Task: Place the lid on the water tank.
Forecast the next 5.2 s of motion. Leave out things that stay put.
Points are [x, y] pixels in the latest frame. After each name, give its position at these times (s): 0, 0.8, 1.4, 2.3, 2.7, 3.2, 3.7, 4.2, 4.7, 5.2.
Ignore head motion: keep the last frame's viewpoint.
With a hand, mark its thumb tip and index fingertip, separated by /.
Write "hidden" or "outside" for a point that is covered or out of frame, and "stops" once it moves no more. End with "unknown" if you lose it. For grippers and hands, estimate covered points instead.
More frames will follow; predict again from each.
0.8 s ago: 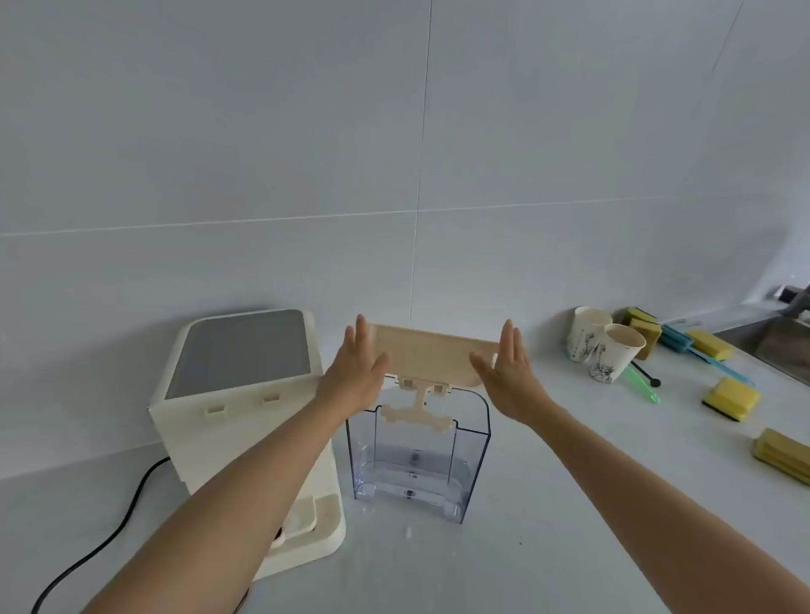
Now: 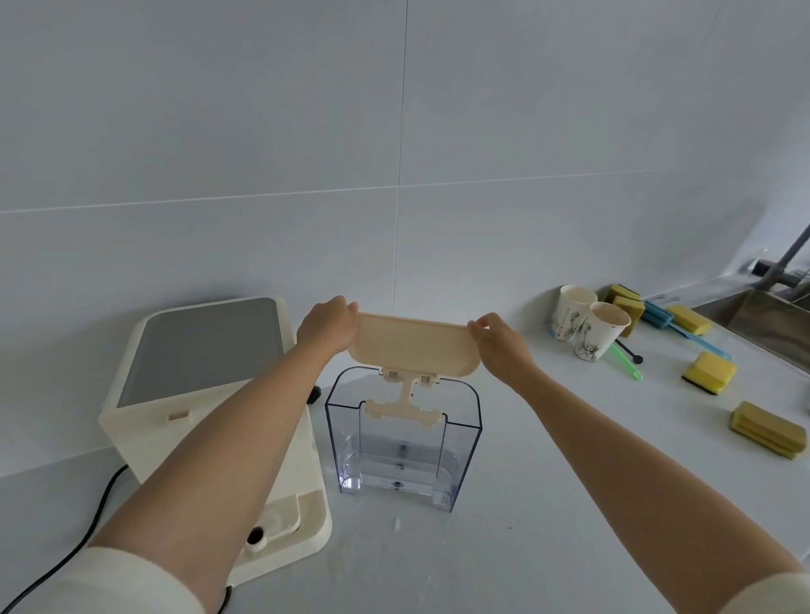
clear plastic water tank: [402, 446] [402, 446] [402, 446] [406, 458] [403, 467] [398, 497] [393, 500] [395, 511] [407, 474] [417, 478]
cream water tank lid: [414, 346] [407, 376] [406, 394] [404, 394] [402, 400] [397, 415] [401, 411] [401, 415] [403, 414] [415, 418]
left hand: [345, 300]/[340, 326] [328, 351]/[327, 376] [343, 381]/[325, 395] [392, 394]/[337, 414] [398, 390]/[344, 397] [397, 385]/[393, 386] [435, 424]/[385, 383] [433, 457]/[388, 419] [391, 455]/[361, 401] [382, 445]/[340, 385]
right hand: [472, 322]/[472, 333] [466, 372]/[471, 389] [455, 412]/[465, 402] [444, 377]/[449, 375] [432, 406]/[453, 419] [396, 441]/[429, 461] [419, 369]/[428, 355] [370, 369]/[364, 374] [430, 370]/[426, 375] [472, 406]/[461, 398]

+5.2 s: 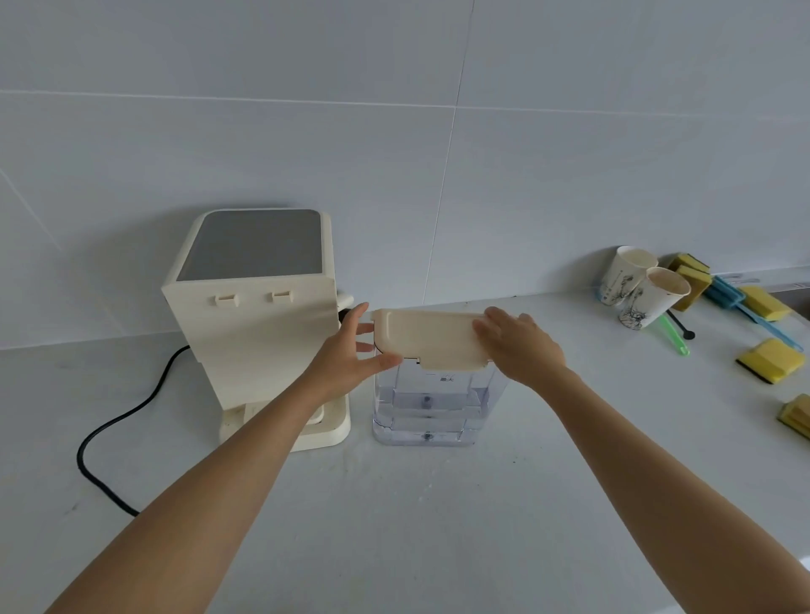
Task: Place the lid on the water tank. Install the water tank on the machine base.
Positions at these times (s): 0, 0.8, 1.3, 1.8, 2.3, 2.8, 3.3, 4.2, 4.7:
clear plastic water tank: [432, 395] [436, 394] [430, 388] [342, 358] [262, 354] [261, 361] [261, 369] [264, 374] [252, 375]
cream water tank lid: [437, 338] [449, 339] [439, 331] [340, 285] [256, 276] [259, 290] [264, 305] [267, 307] [246, 304]
left hand: [402, 355]/[371, 298] [410, 410]/[381, 364] [401, 406]/[376, 374] [308, 392]/[293, 360] [223, 387]/[220, 347] [223, 390]/[218, 360] [222, 401]/[224, 361] [230, 408]/[228, 378] [212, 351]/[166, 289]
right hand: [495, 336]/[485, 328] [463, 423]/[481, 362] [459, 411]/[473, 371] [377, 377]/[398, 330] [300, 372]/[314, 317] [293, 379]/[316, 329] [293, 389]/[316, 339] [295, 397]/[315, 346] [308, 348]/[361, 276]

